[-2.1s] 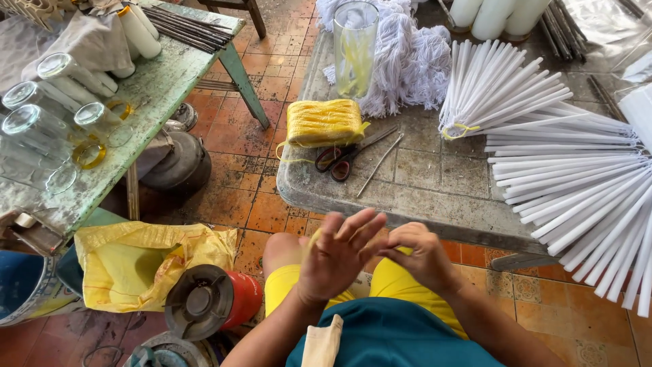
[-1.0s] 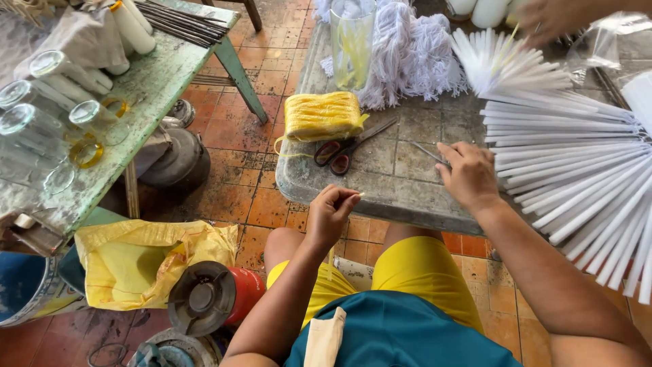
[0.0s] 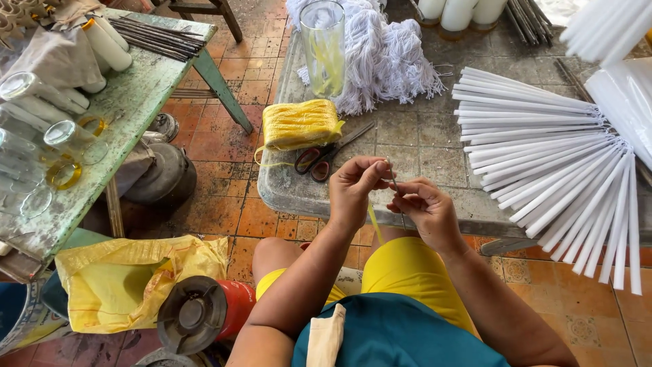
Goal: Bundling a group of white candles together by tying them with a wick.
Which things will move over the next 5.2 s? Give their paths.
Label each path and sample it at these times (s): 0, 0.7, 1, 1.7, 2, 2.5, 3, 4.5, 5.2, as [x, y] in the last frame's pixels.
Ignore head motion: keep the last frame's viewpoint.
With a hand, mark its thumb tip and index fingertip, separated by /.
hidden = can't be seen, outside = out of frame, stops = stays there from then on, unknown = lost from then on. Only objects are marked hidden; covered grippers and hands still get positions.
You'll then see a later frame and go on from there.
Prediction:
bunch of thin white candles: [545, 163] [545, 163] [545, 163] [545, 163] [545, 163] [545, 163] [543, 165] [519, 128] [511, 141]
long metal needle: [395, 187] [390, 182] [391, 182] [382, 157] stops
strip of yellow string: [374, 219] [370, 221] [361, 226] [347, 144] stops
dark metal rod: [581, 87] [581, 87] [581, 87] [581, 87] [581, 87] outside outside [612, 38] [618, 74]
left hand: [384, 165]/[384, 163] [383, 166]/[383, 162] [383, 165]/[383, 160] [389, 185]/[390, 179] [392, 188]/[392, 180] [392, 188]/[393, 181] [391, 188]/[390, 182] outside [470, 37]/[476, 35]
right hand: [393, 200]/[391, 186] [390, 199]/[389, 184] [394, 196]/[391, 183] [495, 143]/[501, 125] outside outside [646, 173]/[649, 178] outside [605, 82]/[613, 73]

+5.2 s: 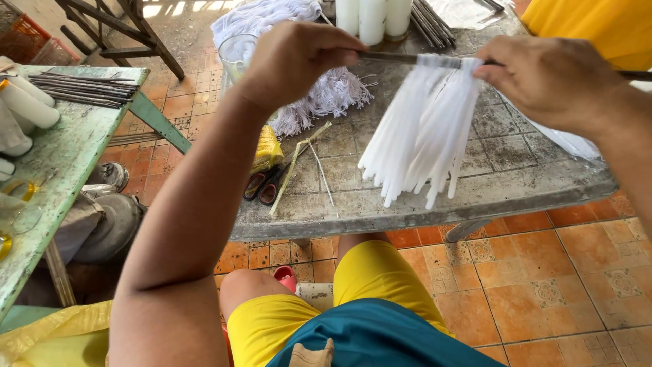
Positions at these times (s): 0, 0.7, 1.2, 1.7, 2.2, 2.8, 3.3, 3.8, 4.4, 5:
bunch of thin white candles: [423, 133] [392, 136] [400, 125] [394, 120] [395, 124] [396, 125] [396, 126] [396, 126] [380, 129] [375, 128]
long metal needle: [322, 175] [322, 175] [335, 182] [339, 146] [349, 74] [351, 62] [352, 57] [353, 58] [353, 63] [377, 67]
strip of yellow string: [293, 161] [293, 161] [315, 132] [247, 181] [268, 175] [273, 158] [255, 160] [271, 154] [296, 143] [311, 150]
dark metal rod: [479, 64] [470, 71] [475, 62] [464, 56] [468, 62] [469, 63] [473, 66] [470, 67] [452, 68] [449, 67]
left hand: [357, 49]/[363, 47] [315, 56]/[313, 58] [318, 163]/[322, 164] [294, 110]/[297, 104] [303, 75]/[304, 73] [303, 60]/[305, 60] [304, 53]/[307, 54] [310, 52]/[314, 53] [316, 63]/outside [332, 73]/outside
right hand: [478, 72]/[486, 63] [525, 85]/[540, 87] [536, 76]/[554, 80] [531, 68]/[546, 74] [532, 70]/[529, 85] [532, 75]/[543, 82] [535, 77]/[541, 87] [534, 75]/[538, 88] [507, 75]/[514, 77] [498, 72]/[507, 73]

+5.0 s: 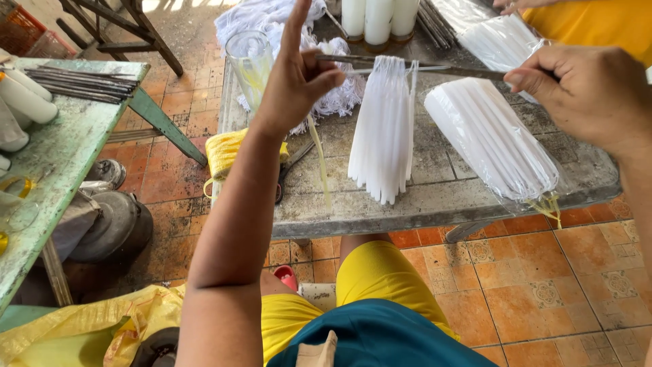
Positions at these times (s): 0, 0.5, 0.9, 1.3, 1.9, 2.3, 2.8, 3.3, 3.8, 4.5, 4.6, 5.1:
bunch of thin white candles: [383, 131] [361, 126] [345, 128] [334, 127] [369, 128] [395, 142] [391, 178] [382, 140] [378, 144] [380, 144] stops
long metal needle: [392, 69] [368, 39] [391, 26] [374, 36] [443, 42] [462, 82] [490, 101] [575, 199] [538, 304] [381, 224] [364, 215] [319, 192]
strip of yellow string: [318, 151] [309, 172] [304, 174] [313, 183] [329, 172] [348, 135] [353, 59] [390, 61] [436, 90] [435, 85] [439, 86] [406, 24]
dark metal rod: [464, 71] [510, 91] [556, 112] [433, 62] hidden hidden hidden hidden hidden hidden hidden hidden
left hand: [343, 74]/outside [320, 77]/[286, 27] [332, 56]/[321, 10] [312, 71]/[307, 28] [364, 49]/outside [373, 50]/[412, 35] [455, 93]/[479, 68] [550, 156]/[558, 179] [509, 250]/[556, 225] [337, 84]/[336, 68] [336, 51]/[344, 36] outside
right hand: [510, 76]/[518, 78] [574, 111]/[568, 100] [556, 106]/[566, 91] [425, 97]/[428, 70] [391, 71]/[370, 63] [391, 60]/[379, 76] [392, 57]/[390, 46] [379, 64]/[384, 27] [379, 58]/[372, 54] [379, 59]/[372, 52] [390, 58]/[381, 42] [385, 12]/[373, 33]

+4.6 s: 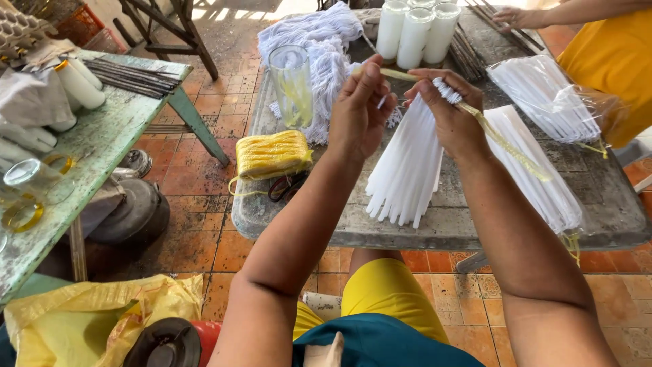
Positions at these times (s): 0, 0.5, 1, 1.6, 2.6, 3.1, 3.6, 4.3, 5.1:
bunch of thin white candles: [407, 160] [407, 159] [404, 160] [406, 161] [399, 160] [396, 160] [392, 164] [388, 161] [392, 166]
long metal needle: [384, 210] [338, 189] stops
strip of yellow string: [471, 110] [443, 50] [446, 50] [450, 61] [423, 80] [441, 62] [461, 43] [443, 51] [456, 49]
left hand: [376, 69]/[384, 57] [473, 12]/[472, 4] outside unknown
right hand: [427, 79]/[419, 64] [427, 38]/[414, 56] [458, 47]/[454, 53] [460, 15]/[466, 2] outside [471, 52]/[477, 53] [465, 48]/[471, 47] [451, 51]/[453, 52] [475, 42]/[473, 47]

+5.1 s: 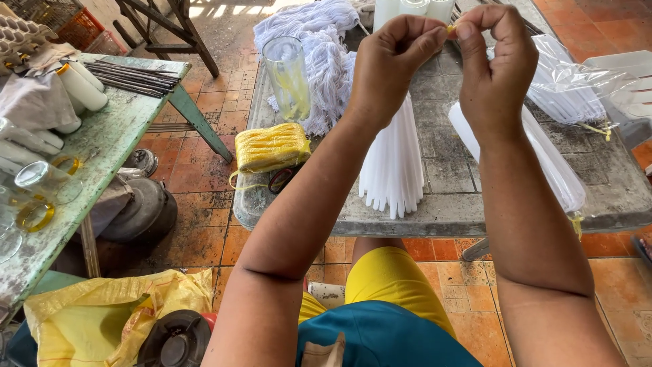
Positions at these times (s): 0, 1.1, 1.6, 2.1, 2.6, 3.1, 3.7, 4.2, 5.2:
bunch of thin white candles: [393, 155] hidden hidden [466, 57] [458, 78] stops
strip of yellow string: [450, 31] hidden hidden [468, 27] [405, 123] stops
left hand: [441, 36]/[443, 30] [355, 105]/[353, 74] [229, 210]/[232, 201] [247, 240]/[253, 232] [342, 198]/[331, 195] [266, 102]/[267, 106] [286, 48]/[283, 47] [291, 190]/[295, 189] [296, 183]/[308, 169]

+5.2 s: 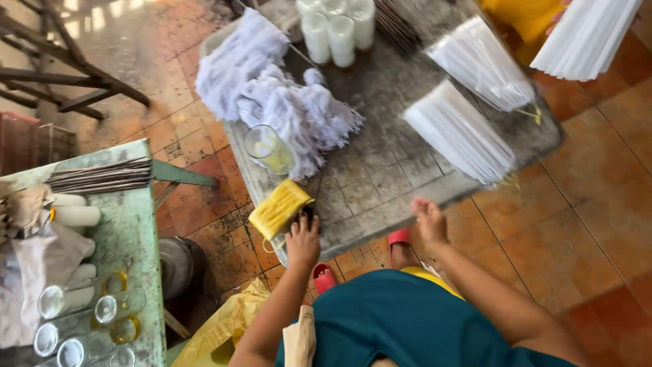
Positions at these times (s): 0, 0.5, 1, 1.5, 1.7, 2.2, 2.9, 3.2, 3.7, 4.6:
plastic-wrapped candle bundle: [461, 133] [461, 133] [438, 157] [391, 192] [371, 176] [359, 181] [356, 185] [359, 189] [364, 193] [365, 185]
left hand: [315, 238]/[317, 221] [471, 129]/[464, 119] [473, 137]/[448, 126] [402, 185]/[379, 184] [394, 194]/[364, 175] [379, 208]/[345, 178] [337, 146]/[332, 146] [361, 144]/[354, 146] [364, 150]/[359, 153] [385, 212]/[377, 218]
right hand: [413, 204]/[417, 201] [451, 162]/[433, 176] [474, 151]/[456, 175] [390, 183]/[408, 167] [378, 197]/[387, 161] [376, 214]/[355, 165] [369, 213]/[357, 163] [379, 215]/[367, 153] [368, 171]/[370, 170] [357, 192]/[363, 186]

